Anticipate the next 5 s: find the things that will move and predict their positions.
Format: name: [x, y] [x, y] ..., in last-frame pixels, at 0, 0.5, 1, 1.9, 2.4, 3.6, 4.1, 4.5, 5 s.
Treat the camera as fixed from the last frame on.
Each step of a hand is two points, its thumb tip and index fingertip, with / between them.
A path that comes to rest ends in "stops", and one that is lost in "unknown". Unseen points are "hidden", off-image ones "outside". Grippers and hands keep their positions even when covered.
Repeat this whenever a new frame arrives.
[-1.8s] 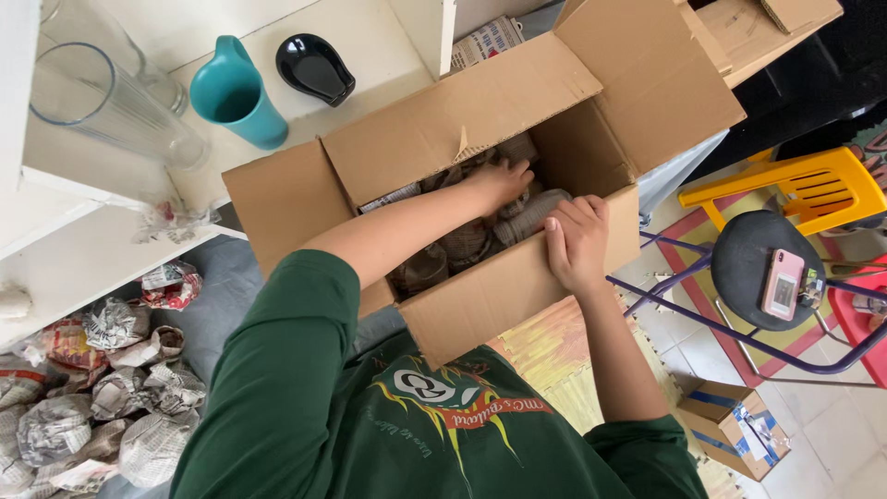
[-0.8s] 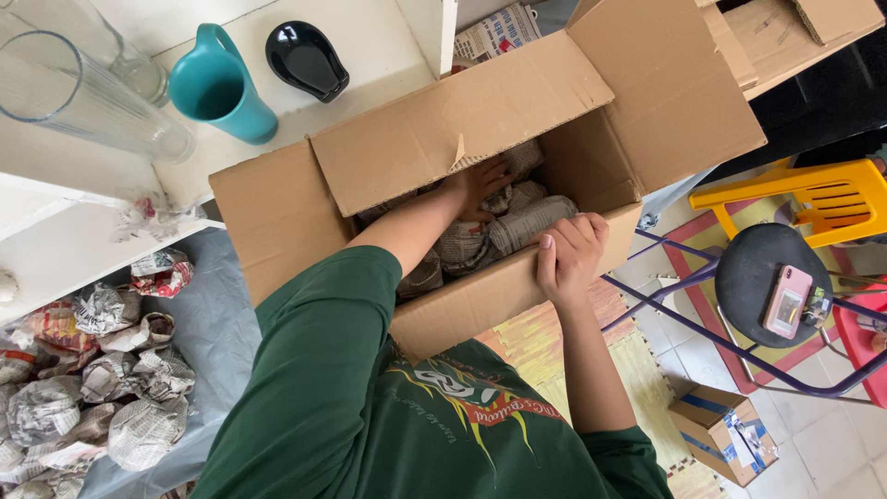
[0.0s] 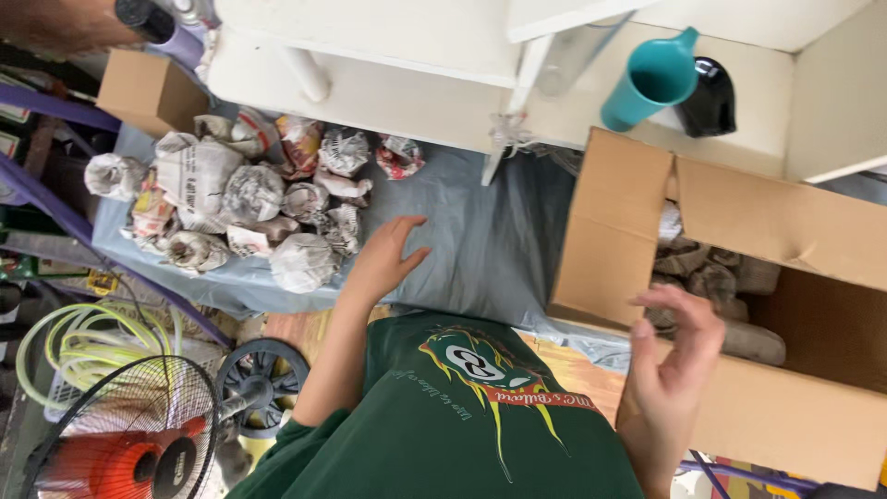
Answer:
large round newspaper-wrapped bundle: [301, 262] [287, 261] [286, 262] [364, 249] [764, 418] [634, 300] [629, 305] [645, 295] [662, 301]
left hand: [430, 250]/[425, 217] [285, 265]/[237, 243] [235, 250]/[234, 245] [327, 286]/[317, 222] [612, 361]/[643, 324] [676, 364]/[702, 282] [671, 370]/[697, 296] [627, 356]/[645, 293] [379, 266]/[366, 245]
right hand: [633, 322]/[662, 301] [347, 280]/[344, 270] [265, 260]/[287, 257] [347, 294]/[393, 222] [771, 464]/outside [657, 307]/[654, 263] [650, 341]/[642, 260] [653, 334]/[654, 252] [557, 357]/[572, 299]

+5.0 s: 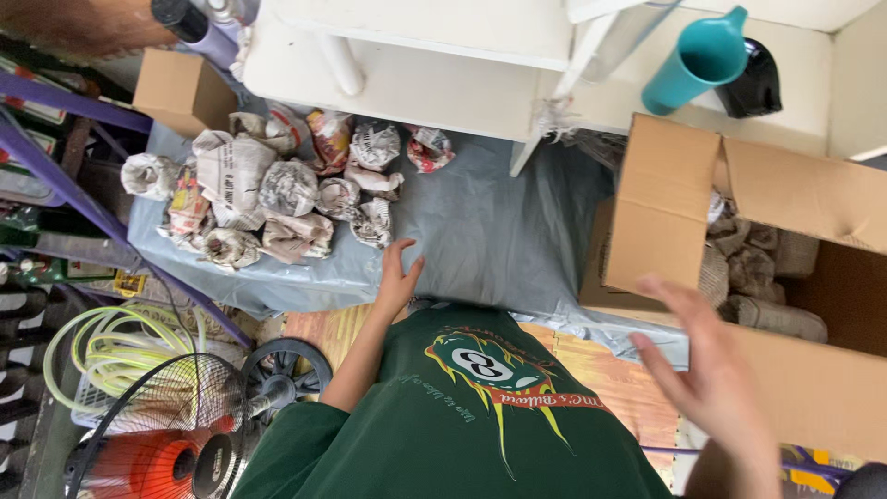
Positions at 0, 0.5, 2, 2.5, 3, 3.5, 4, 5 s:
crumpled newspaper-wrapped bundle: [371, 222] [377, 226] [753, 358] [729, 299] [705, 311] hidden hidden hidden
newspaper-wrapped cup-shaped bundle: [337, 198] [337, 198] [478, 210] [535, 201] [750, 280] [782, 305] [748, 314] [755, 307]
left hand: [421, 257]/[407, 237] [365, 226]/[351, 217] [490, 230]/[489, 214] [571, 226]/[564, 191] [774, 281]/[770, 251] [768, 288]/[765, 276] [729, 300]/[718, 285] [453, 234]/[454, 219]
right hand: [628, 337]/[646, 279] [395, 261]/[404, 238] [823, 375]/[828, 346] [782, 300]/[777, 272] [759, 316]/[736, 278] [874, 305]/[824, 280] [795, 306]/[771, 295] [659, 353]/[662, 299]

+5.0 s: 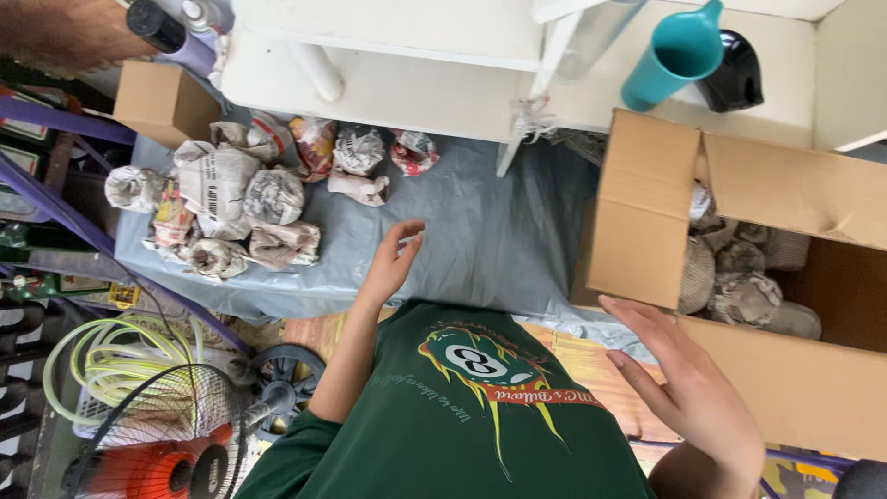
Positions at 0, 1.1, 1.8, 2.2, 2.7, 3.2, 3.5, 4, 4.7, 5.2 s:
small slender newspaper-wrapped bundle: [358, 187] [375, 211] [366, 200] [362, 210] [390, 238] [789, 305] [780, 290] [768, 285] [781, 284] [795, 287]
left hand: [419, 238]/[420, 223] [356, 202]/[355, 199] [350, 214]/[345, 194] [349, 214]/[346, 198] [379, 233]/[387, 224] [575, 265]/[598, 249] [621, 294]/[638, 280] [600, 280]/[615, 263] [499, 247]/[509, 235] [416, 185]/[416, 186]
right hand: [610, 357]/[610, 301] [376, 246]/[373, 239] [345, 213]/[333, 198] [337, 212]/[334, 198] [386, 247]/[394, 234] [803, 341]/[831, 332] [816, 316]/[824, 296] [781, 286]/[772, 268] [781, 302]/[791, 269] [487, 303]/[491, 250]

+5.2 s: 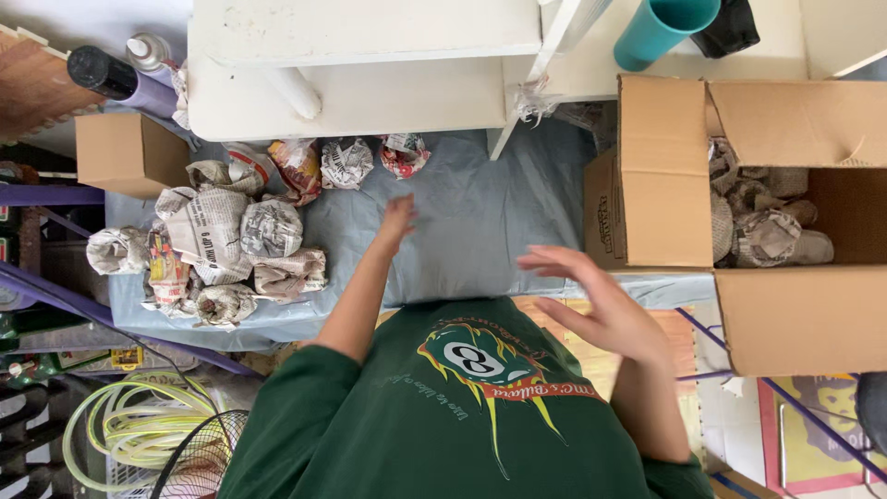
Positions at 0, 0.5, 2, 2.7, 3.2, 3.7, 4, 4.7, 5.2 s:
red and white newspaper-wrapped bundle: [403, 155] [428, 183] [798, 189] [782, 179] [782, 176] [779, 167] stops
black and white newspaper-wrapped bundle: [345, 162] [345, 162] [345, 162] [345, 162] [345, 162] [345, 162] [345, 162] [398, 175] [529, 236]
left hand: [416, 187]/[414, 188] [425, 179]/[420, 165] [752, 290]/[763, 258] [752, 289]/[761, 261] [732, 288]/[748, 258] [505, 239]/[501, 217] [375, 178]/[352, 177] [393, 162]/[362, 164] [533, 251]/[528, 190]
right hand: [539, 301]/[535, 248] [480, 244]/[491, 210] [824, 167]/[812, 165] [783, 164]/[799, 117] [787, 146]/[792, 116] [773, 252]/[768, 212] [535, 286]/[519, 257] [442, 264]/[434, 243] [537, 273]/[579, 210]

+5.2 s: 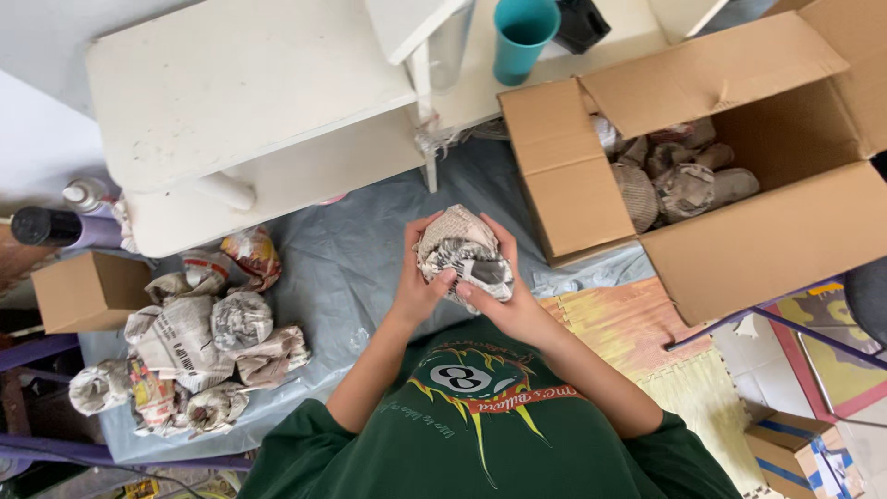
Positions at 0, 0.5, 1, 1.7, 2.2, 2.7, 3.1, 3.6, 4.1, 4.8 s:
black and white newspaper-wrapped bundle: [464, 255] [819, 186] [724, 121] [661, 143] [602, 144] [608, 148] hidden hidden hidden [619, 110]
left hand: [455, 270]/[439, 216] [675, 231]/[667, 168] [650, 175]/[653, 94] [645, 167]/[629, 124] [627, 164]/[631, 108] [628, 165]/[631, 120] [628, 165]/[641, 126] [634, 162]/[644, 123] [633, 162]/[645, 123] [468, 254]/[465, 234]
right hand: [464, 289]/[485, 221] [816, 208]/[825, 149] [733, 125]/[707, 115] [660, 135]/[664, 103] [626, 117]/[616, 100] [610, 145]/[605, 123] [583, 170]/[576, 136] [580, 148]/[574, 141] [581, 149]/[580, 141] [601, 249]/[577, 217]

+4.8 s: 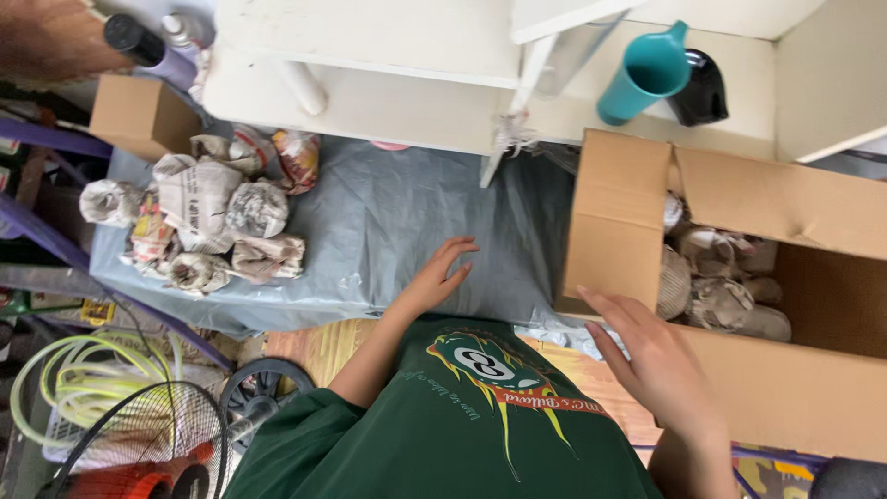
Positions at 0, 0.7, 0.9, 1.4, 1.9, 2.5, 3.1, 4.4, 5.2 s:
flat newspaper-wrapped packet: [268, 254] [268, 254] [260, 248] [259, 247] [299, 261] [426, 234] [806, 351] [725, 295] [715, 304]
loosely crumpled newspaper-wrapped piece: [256, 269] [256, 269] [250, 266] [262, 264] [314, 282] [430, 283] [802, 441] outside [825, 308]
left hand: [471, 267]/[478, 248] [240, 258]/[226, 270] [225, 266]/[241, 263] [245, 250]/[255, 253] [287, 265]/[286, 265] [406, 263]/[409, 226] [824, 360]/[813, 342] [751, 296]/[762, 279] [736, 321]/[767, 269]
right hand: [589, 329]/[583, 289] [285, 237]/[292, 223] [243, 235]/[255, 230] [240, 251]/[259, 228] [288, 275]/[302, 267] [415, 280]/[430, 256] [833, 443]/[836, 395] outside [847, 329]/[850, 292]

